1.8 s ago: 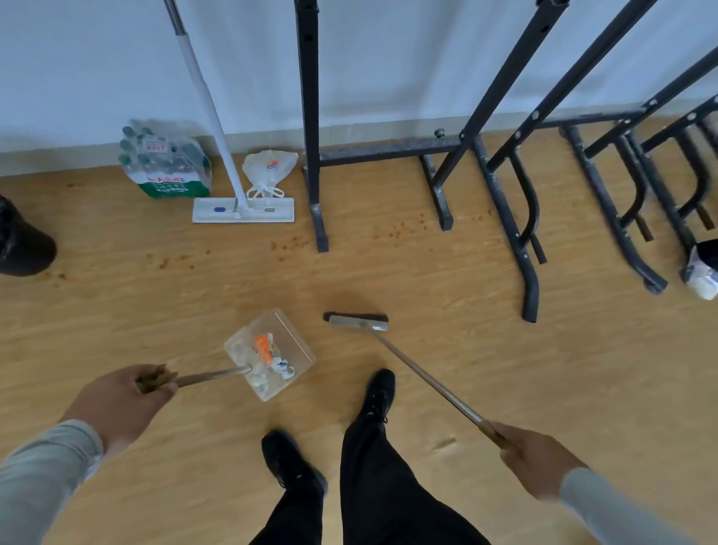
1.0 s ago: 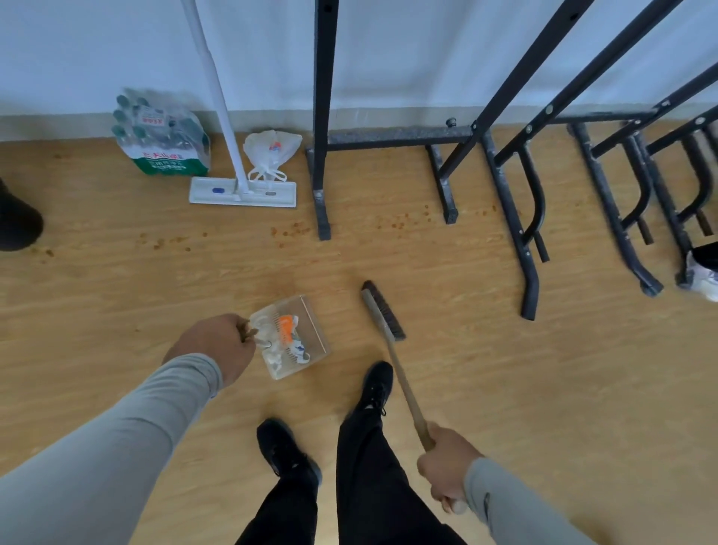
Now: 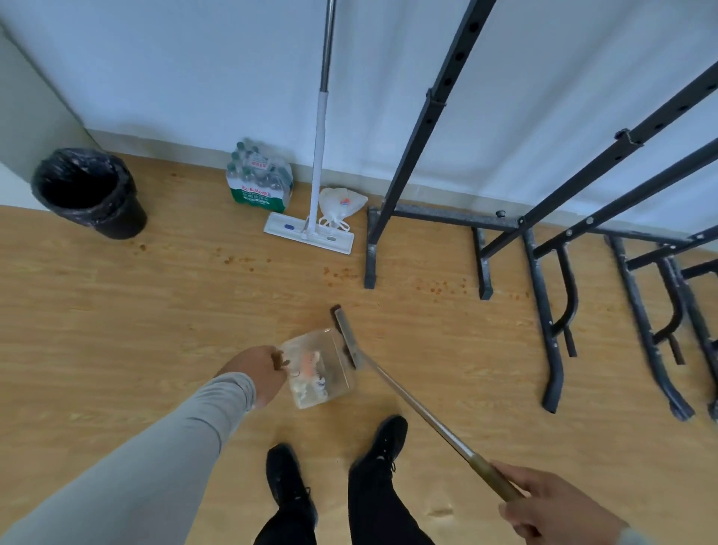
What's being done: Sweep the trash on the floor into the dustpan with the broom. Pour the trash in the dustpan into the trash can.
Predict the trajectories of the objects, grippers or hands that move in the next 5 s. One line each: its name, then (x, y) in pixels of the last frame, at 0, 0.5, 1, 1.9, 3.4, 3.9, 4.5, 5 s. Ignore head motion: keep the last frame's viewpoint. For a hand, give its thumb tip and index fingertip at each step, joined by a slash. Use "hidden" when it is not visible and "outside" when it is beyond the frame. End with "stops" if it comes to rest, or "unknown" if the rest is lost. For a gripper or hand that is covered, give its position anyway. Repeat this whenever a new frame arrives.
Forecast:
broom with metal handle: (413, 402) (329, 335) (271, 285) (39, 219) (50, 102) (19, 90) (3, 89) outside
translucent long-handled dustpan: (315, 367) (186, 402) (55, 400) outside outside outside outside outside
orange and white trash scraps: (313, 371) (226, 369) (103, 366) outside outside outside outside outside
left hand: (283, 365)/(279, 362) (64, 454)/(71, 460) outside outside outside outside outside outside
right hand: (508, 532)/(481, 486) (430, 421)/(425, 408) (363, 333)/(352, 336) (140, 297)/(137, 297) (82, 160)/(90, 162) (50, 144)/(60, 149) (30, 144)/(45, 140) (22, 147)/(34, 143)

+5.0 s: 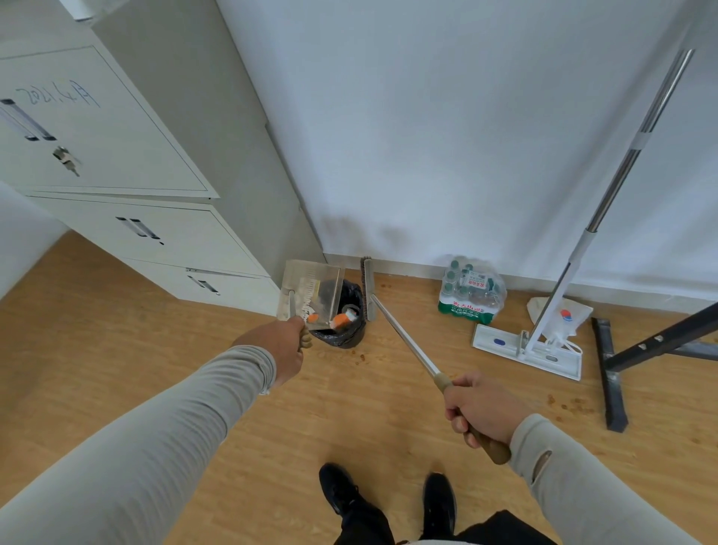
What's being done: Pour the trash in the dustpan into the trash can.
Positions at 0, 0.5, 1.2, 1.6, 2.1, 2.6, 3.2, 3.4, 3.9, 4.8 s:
translucent long-handled dustpan: (307, 294) (305, 294) (305, 291) (307, 290) (312, 286) (312, 284) (312, 279) (315, 280) (324, 283) (334, 286)
orange and white trash scraps: (337, 318) (316, 317) (316, 312) (324, 314) (346, 331) stops
left hand: (296, 346)/(303, 342) (295, 348)/(301, 343) (296, 354)/(303, 348) (299, 359)/(303, 348) (302, 360)/(306, 348) (302, 361)/(309, 352) (301, 378)/(312, 357) (307, 391)/(319, 370) (307, 386)/(319, 368) (306, 394)/(313, 371)

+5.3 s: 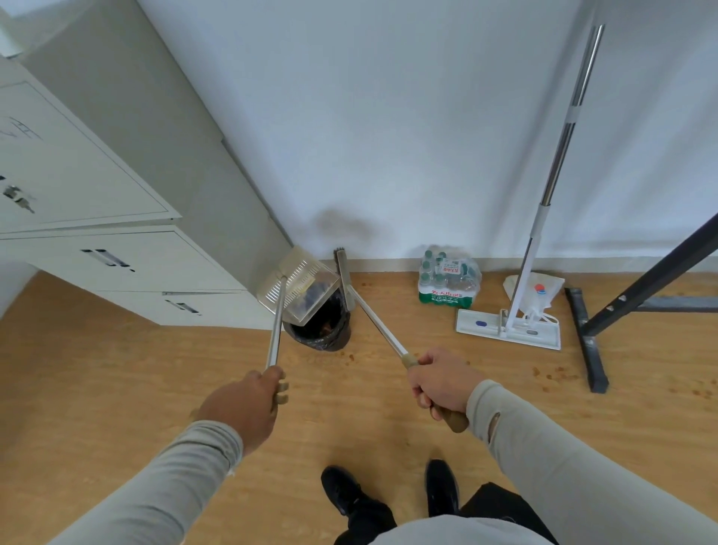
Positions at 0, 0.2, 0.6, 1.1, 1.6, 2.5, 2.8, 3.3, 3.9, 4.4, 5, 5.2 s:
broom with metal handle: (383, 328) (382, 329) (376, 328) (375, 326) (379, 332) (415, 281) (435, 264) (385, 266) (340, 245) (352, 243) (332, 249) (324, 245)
translucent long-handled dustpan: (296, 287) (296, 294) (293, 300) (291, 296) (294, 291) (300, 288) (348, 324) (358, 328) (323, 297) (341, 293) stops
left hand: (273, 394)/(280, 370) (282, 401)/(287, 378) (282, 405)/(288, 383) (275, 391)/(280, 368) (273, 414)/(282, 381) (199, 288)/(202, 292) (247, 278)/(246, 288) (319, 272)/(317, 296) (338, 290)/(340, 305) (362, 299)/(357, 300) (357, 296)/(355, 298) (356, 296)/(352, 296)
right hand: (411, 380)/(411, 373) (413, 382)/(411, 373) (407, 381)/(406, 372) (407, 382)/(407, 370) (414, 389)/(413, 378) (471, 313)/(454, 301) (461, 252)/(459, 265) (409, 233)/(394, 244) (353, 235)/(348, 231) (353, 232)/(359, 232) (341, 253)/(332, 252) (341, 240)/(332, 241)

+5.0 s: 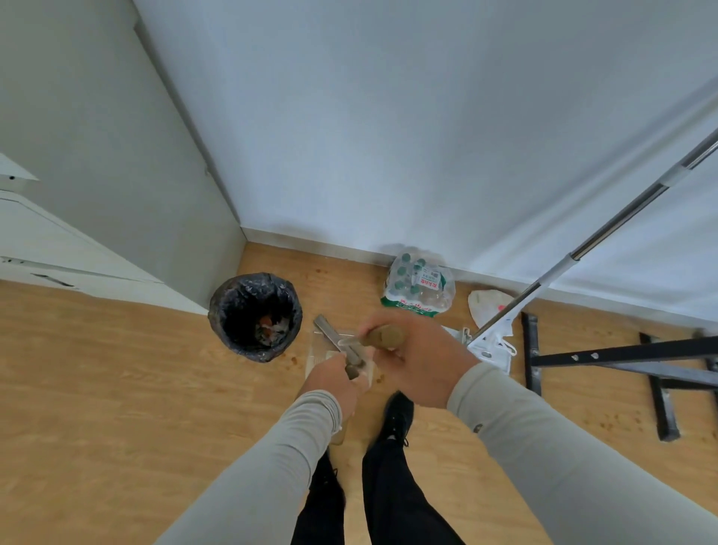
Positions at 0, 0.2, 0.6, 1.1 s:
broom with metal handle: (359, 338) (355, 343) (359, 352) (376, 338)
left hand: (363, 376)/(357, 373) (362, 377)/(351, 366) (364, 374)/(354, 348) (363, 373)/(352, 377)
right hand: (376, 349)/(359, 342) (388, 340)/(372, 339) (368, 327)/(372, 343) (349, 339)/(370, 344)

